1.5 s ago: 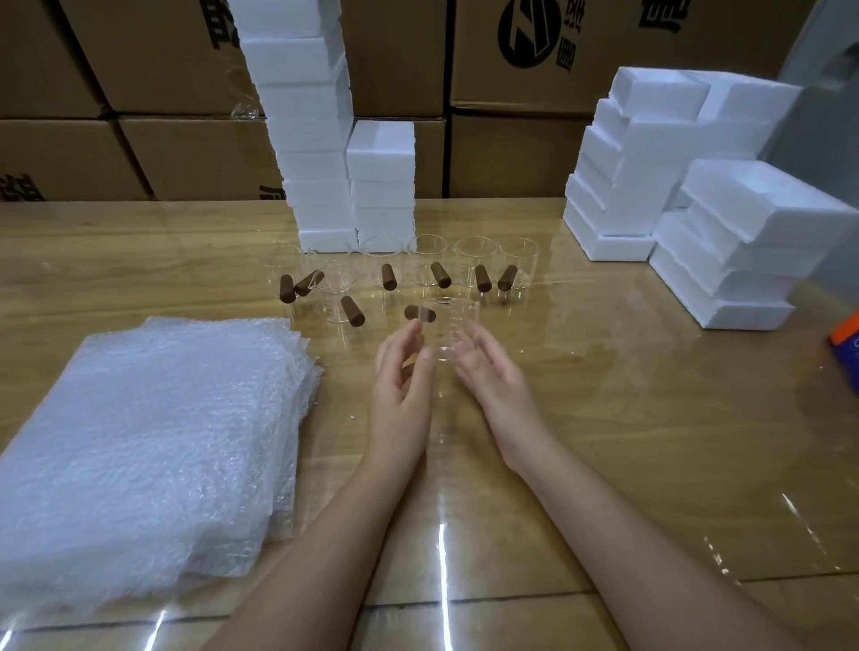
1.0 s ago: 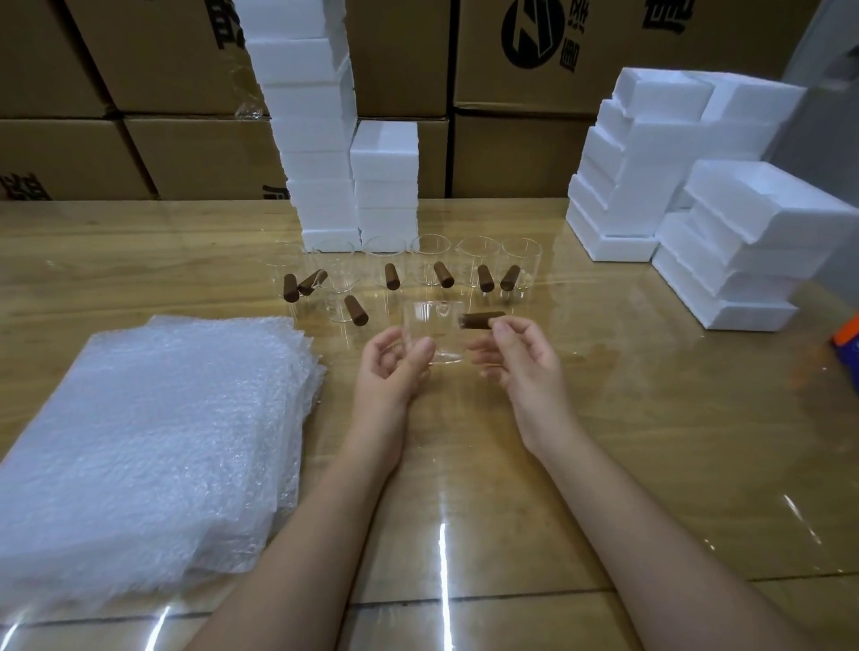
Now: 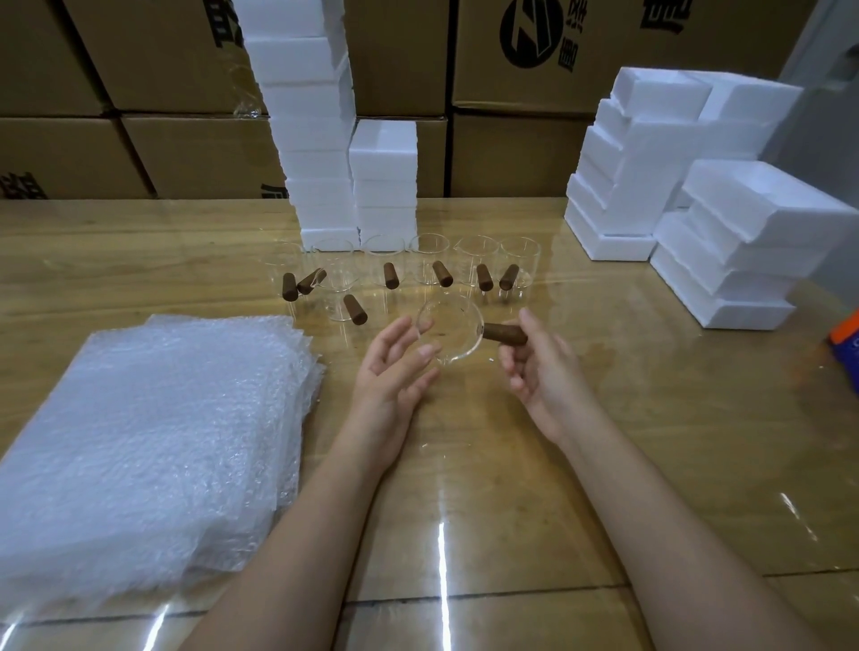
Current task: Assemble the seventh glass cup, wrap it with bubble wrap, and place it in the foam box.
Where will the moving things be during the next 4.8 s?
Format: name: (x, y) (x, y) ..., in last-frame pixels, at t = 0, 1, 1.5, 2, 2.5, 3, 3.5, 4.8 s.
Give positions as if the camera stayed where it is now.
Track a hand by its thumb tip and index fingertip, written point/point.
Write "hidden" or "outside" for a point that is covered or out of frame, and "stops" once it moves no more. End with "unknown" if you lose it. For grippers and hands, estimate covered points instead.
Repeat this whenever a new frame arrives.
glass cup with wooden handle: (450, 330) (450, 341) (450, 351) (449, 369) (450, 369) (450, 375) hidden hidden
clear bubble wrap pouch: (158, 440) (158, 440) (158, 440) (158, 440) (134, 433) (301, 276) (416, 273) (429, 299)
left hand: (432, 355)/(417, 319) (450, 369)/(432, 309) (452, 372)/(413, 320) (391, 360)/(387, 323) (231, 392)/(225, 381) (317, 279)/(345, 264) (443, 352)/(451, 340) (360, 237)/(360, 222)
right hand: (515, 312)/(502, 332) (508, 337)/(500, 330) (496, 354)/(494, 341) (497, 366)/(486, 347) (495, 355)/(486, 347) (485, 251)/(432, 306) (462, 253)/(461, 273) (495, 228)/(501, 224)

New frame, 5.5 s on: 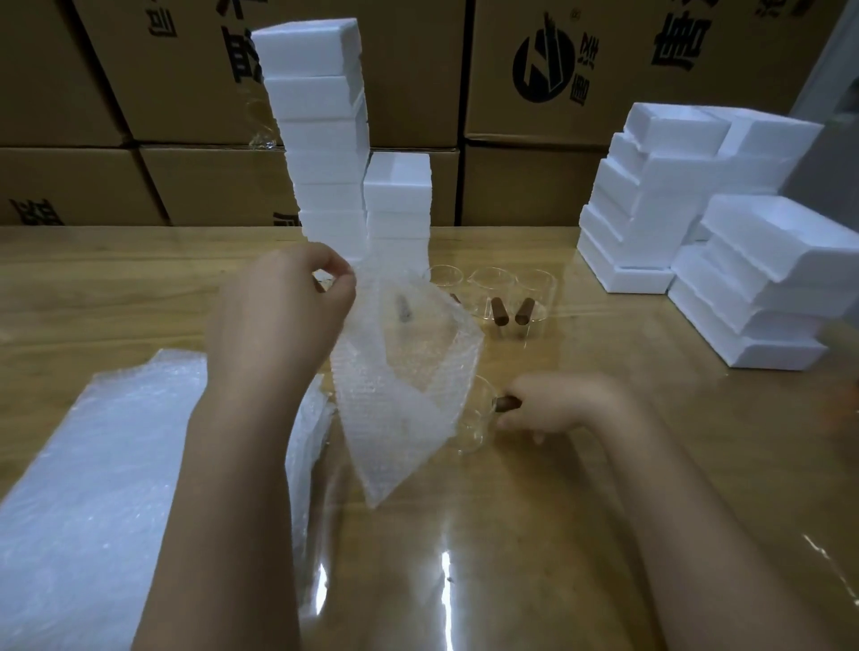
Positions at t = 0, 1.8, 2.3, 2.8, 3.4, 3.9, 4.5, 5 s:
glass cup with wooden handle: (466, 413) hidden (413, 278) (376, 276) (465, 299) (497, 314) (429, 299) (487, 305)
clear bubble wrap pouch: (400, 376) (501, 313) (502, 328) (440, 306) (481, 382) (499, 364) (426, 317) (482, 311)
left hand: (344, 269)/(356, 278) (392, 220)/(378, 180) (426, 248)/(429, 247) (359, 226)/(384, 233) (470, 279)/(501, 295) (499, 362)/(480, 279) (416, 301)/(416, 263) (488, 341)/(478, 260)

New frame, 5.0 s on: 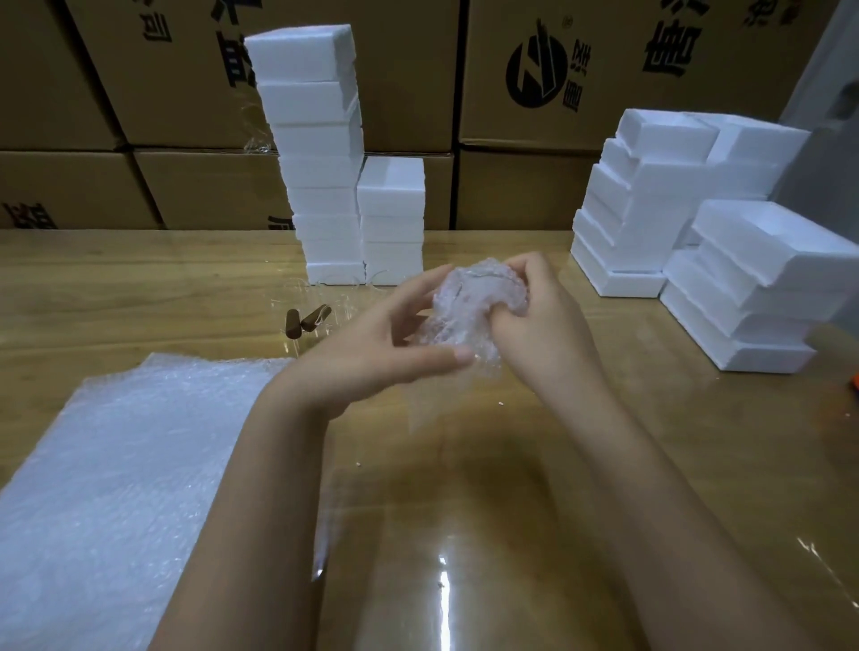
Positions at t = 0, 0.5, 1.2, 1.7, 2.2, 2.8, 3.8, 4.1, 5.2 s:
glass cup with wooden handle: (476, 309) (448, 297) (494, 307) (475, 303) (467, 313) (442, 293) (465, 298) (474, 309) (456, 406)
clear bubble wrap pouch: (470, 315) (448, 295) (483, 310) (466, 303) (464, 310) (441, 280) (465, 287) (474, 303) (466, 407)
left hand: (476, 345)/(468, 264) (439, 295)/(458, 298) (469, 356)/(463, 249) (463, 312)/(467, 288) (457, 321)/(456, 323) (412, 287)/(414, 312) (455, 295)/(450, 286) (439, 317)/(446, 253) (510, 438)/(473, 355)
right hand: (493, 295)/(493, 277) (462, 299)/(458, 247) (506, 282)/(496, 276) (488, 288)/(483, 275) (485, 294)/(484, 268) (431, 292)/(456, 260) (453, 294)/(474, 267) (481, 323)/(468, 279) (670, 227)/(685, 221)

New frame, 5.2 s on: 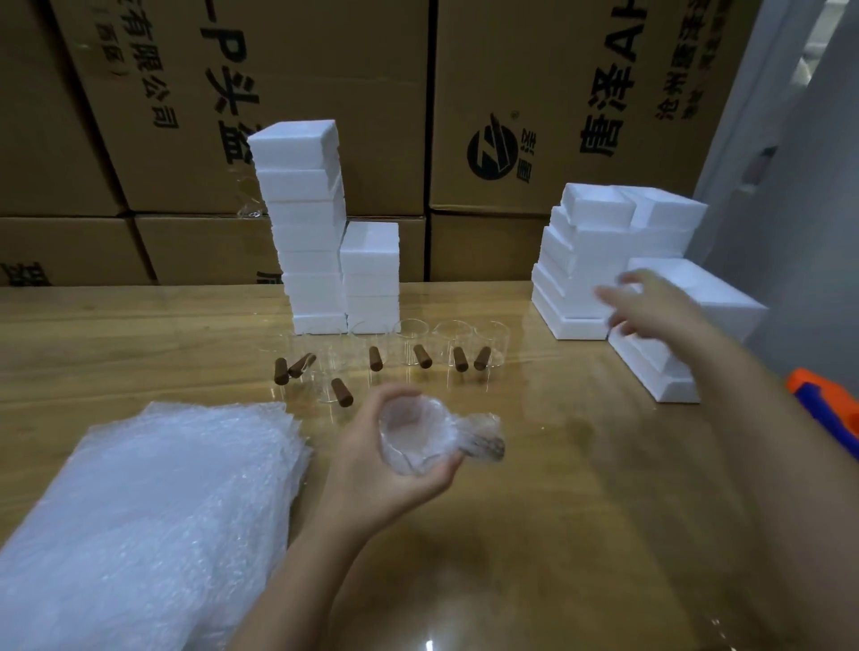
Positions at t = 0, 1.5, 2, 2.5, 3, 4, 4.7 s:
glass cup with wooden handle: (419, 434) (414, 454) (398, 486) (405, 485) (405, 485) hidden hidden
clear bubble wrap pouch: (427, 435) (417, 455) (401, 489) (410, 486) (410, 486) hidden hidden
white foam box base: (698, 295) (698, 295) (446, 504) (450, 502) (454, 503) (451, 521) (449, 518)
white foam box lid: (685, 333) (685, 333) (685, 333) (685, 333) (686, 315) (446, 475) (447, 476)
left hand: (462, 459)/(432, 393) (438, 452)/(404, 377) (349, 428)/(385, 414) (394, 454)/(407, 446) (366, 439)/(401, 437) (367, 454)/(384, 428) (369, 462)/(376, 489)
right hand: (593, 286)/(608, 281) (451, 410)/(468, 451) (425, 439)/(440, 469) (513, 371)/(512, 388) (685, 358)/(696, 313) (501, 445)/(492, 450) (496, 447)/(489, 453)

